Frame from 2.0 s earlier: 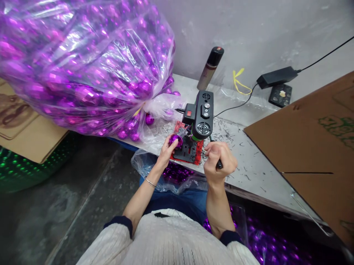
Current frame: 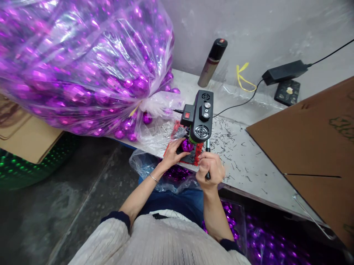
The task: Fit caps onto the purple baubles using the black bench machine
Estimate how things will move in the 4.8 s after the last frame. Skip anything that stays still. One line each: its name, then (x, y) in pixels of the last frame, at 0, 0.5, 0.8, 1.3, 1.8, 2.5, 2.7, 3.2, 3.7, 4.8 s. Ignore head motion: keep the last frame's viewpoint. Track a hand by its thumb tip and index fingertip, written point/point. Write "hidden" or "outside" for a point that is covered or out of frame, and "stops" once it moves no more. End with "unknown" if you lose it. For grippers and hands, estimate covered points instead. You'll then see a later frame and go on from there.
purple bauble: (188, 146) (188, 146) (187, 146) (187, 146) (186, 166) hidden hidden hidden hidden hidden
purple bauble: (147, 118) (147, 118) (147, 118) (147, 118) (147, 118) (157, 123) (166, 137) (186, 145) (187, 145) (188, 149)
black machine lever: (208, 169) (204, 170) (203, 169) (200, 167) (209, 169) (207, 169) (214, 168) (212, 169) (208, 170) (213, 167)
left hand: (190, 153)/(186, 138) (190, 153)/(186, 139) (190, 153)/(186, 139) (189, 153)/(185, 139) (187, 179)/(185, 162) (164, 125)/(157, 117) (164, 135)/(167, 131) (189, 151)/(184, 137) (191, 153)/(186, 138) (190, 154)/(186, 139)
right hand: (204, 161)/(197, 164) (200, 164)/(195, 166) (200, 165)/(194, 166) (196, 164)/(192, 165) (204, 159)/(198, 164) (203, 159)/(197, 165) (208, 156)/(200, 163) (207, 158)/(200, 163) (204, 160)/(197, 164) (207, 156)/(200, 162)

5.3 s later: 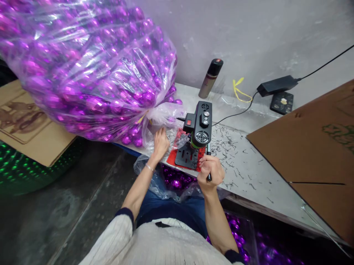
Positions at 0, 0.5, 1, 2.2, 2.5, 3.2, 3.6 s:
purple bauble: hidden (170, 129) (177, 153) (188, 151) stops
left hand: (167, 135)/(168, 130) (176, 129)/(172, 125) (179, 154)/(174, 145) (192, 159)/(186, 145) stops
right hand: (205, 163)/(199, 168) (205, 163)/(199, 168) (206, 161)/(200, 168) (210, 158)/(204, 166) (208, 159)/(203, 167) (202, 168)/(196, 169) (202, 169)/(196, 170)

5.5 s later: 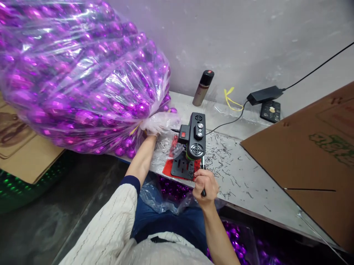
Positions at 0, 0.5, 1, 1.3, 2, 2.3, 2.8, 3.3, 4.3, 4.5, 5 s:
purple bauble: hidden (166, 136) (170, 158) (181, 161) (186, 162) (186, 162) (185, 162) (186, 162) hidden hidden hidden
large clear bag of purple baubles: (87, 82) (87, 82) (87, 82) (87, 82) (87, 82) (87, 82) (87, 82) (87, 82) (74, 77) (71, 75) (100, 99)

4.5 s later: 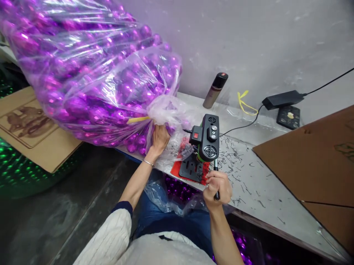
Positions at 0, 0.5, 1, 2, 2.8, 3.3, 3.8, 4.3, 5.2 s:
purple bauble: hidden hidden hidden (194, 163) (196, 162) (196, 162) (195, 165) (183, 197) hidden
purple bauble: hidden hidden hidden (164, 143) (164, 143) (164, 143) (164, 143) (162, 143) (188, 163)
black machine lever: (216, 189) (216, 189) (216, 187) (220, 187) (211, 189) (210, 189) (216, 184) (217, 184) (222, 183)
large clear bag of purple baubles: (100, 74) (123, 97) stops
left hand: (163, 128)/(164, 123) (179, 143)/(177, 136) unknown
right hand: (212, 178)/(205, 183) (212, 179)/(205, 182) (212, 178)/(206, 182) (216, 175)/(210, 180) (209, 182)/(204, 182) (209, 184)/(202, 182) (213, 178)/(206, 181) (214, 177)/(207, 182) (219, 172)/(212, 178)

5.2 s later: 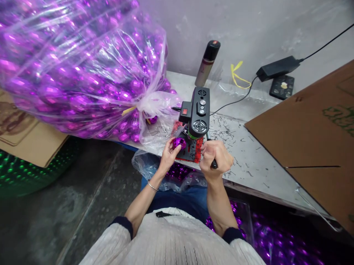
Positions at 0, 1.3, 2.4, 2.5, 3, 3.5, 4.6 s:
purple bauble: (179, 144) (244, 221) hidden hidden hidden hidden hidden
purple bauble: (152, 119) (152, 119) (160, 124) (165, 131) (183, 142) (187, 144) (187, 143)
black machine lever: (213, 160) (187, 145) (210, 157) (211, 157) (210, 161) (210, 163) (204, 169)
left hand: (181, 145)/(176, 137) (162, 140)/(161, 141) (162, 121)/(160, 118) (162, 127)/(165, 127) (187, 148)/(179, 138) (190, 152)/(184, 139) (191, 151)/(186, 139)
right hand: (207, 148)/(201, 154) (243, 208)/(245, 212) (202, 159)/(222, 153) (202, 159)/(214, 151) (202, 158)/(203, 150) (200, 159)/(202, 151) (199, 162)/(194, 163)

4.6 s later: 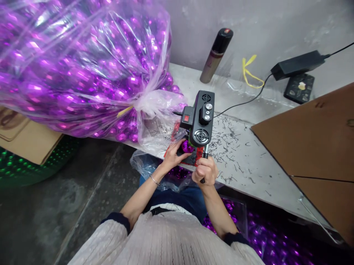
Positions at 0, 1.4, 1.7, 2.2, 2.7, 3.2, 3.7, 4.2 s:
purple bauble: hidden hidden (161, 124) (171, 146) (184, 146) (185, 145) stops
right hand: (200, 170)/(194, 170) (203, 162)/(197, 170) (203, 163)/(197, 170) (203, 163)/(197, 169) (203, 163)/(197, 169) (203, 164)/(197, 169) (202, 164)/(196, 168) (200, 168)/(194, 168)

